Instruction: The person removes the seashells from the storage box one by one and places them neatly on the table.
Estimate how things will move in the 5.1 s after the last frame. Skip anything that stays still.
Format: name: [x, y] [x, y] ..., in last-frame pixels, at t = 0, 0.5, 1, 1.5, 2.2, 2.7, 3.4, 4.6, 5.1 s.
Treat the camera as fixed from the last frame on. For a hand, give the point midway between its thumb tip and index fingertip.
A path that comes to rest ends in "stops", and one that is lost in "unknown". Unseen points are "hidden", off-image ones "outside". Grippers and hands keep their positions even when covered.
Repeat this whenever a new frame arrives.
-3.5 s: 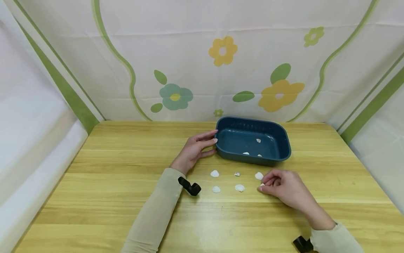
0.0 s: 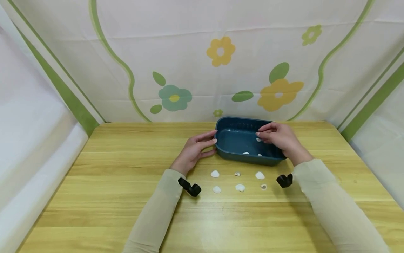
small gray-brown seashell: [258, 141] [256, 141] [253, 142] [251, 143] [250, 143] [249, 144] [246, 136] [246, 132] [233, 164]
right hand: [259, 133] [258, 138] [254, 142] [251, 142] [250, 143] [249, 144] [246, 137] [247, 134] [234, 166]

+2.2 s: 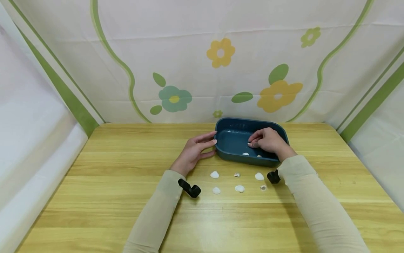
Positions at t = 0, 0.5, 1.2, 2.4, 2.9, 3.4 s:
small gray-brown seashell: [250, 144] [249, 145] [246, 137] [245, 133] [233, 165] [218, 196]
right hand: [250, 144] [249, 145] [246, 138] [247, 134] [233, 167] [218, 200]

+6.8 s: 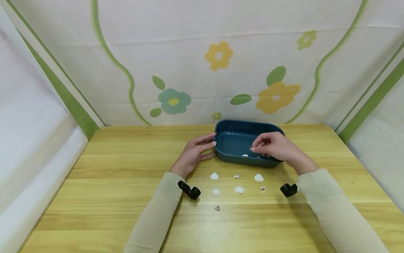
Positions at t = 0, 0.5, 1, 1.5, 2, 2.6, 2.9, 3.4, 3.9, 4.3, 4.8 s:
white fan-shaped seashell: [245, 155] [245, 155] [245, 156] [244, 155] [245, 154] [245, 153] [245, 152] [244, 151] [243, 143] stops
right hand: [253, 150] [250, 156] [248, 156] [249, 155] [248, 155] [246, 154] [245, 153] [245, 152] [243, 144] [243, 141] [242, 141]

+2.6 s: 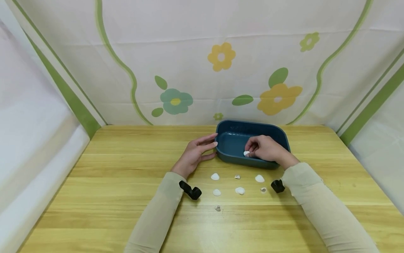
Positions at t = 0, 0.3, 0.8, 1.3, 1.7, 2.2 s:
white fan-shaped seashell: [246, 153] [247, 152] [246, 152] [245, 143] stops
right hand: [247, 155] [246, 154] [246, 153] [245, 145] [245, 141] [244, 141]

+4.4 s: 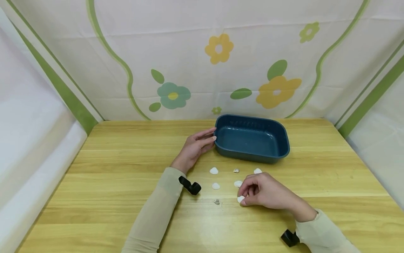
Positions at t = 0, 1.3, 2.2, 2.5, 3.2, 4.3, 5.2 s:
right hand: [241, 203] [243, 194] [270, 172] [271, 171] [273, 155] [257, 154] [252, 155]

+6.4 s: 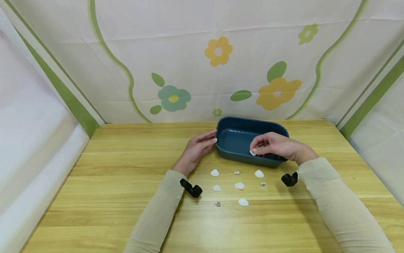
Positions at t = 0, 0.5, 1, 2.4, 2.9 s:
small round white seashell: [252, 152] [254, 143] [256, 141] [265, 202] [265, 202]
right hand: [254, 153] [254, 143] [256, 141] [268, 204] [267, 204]

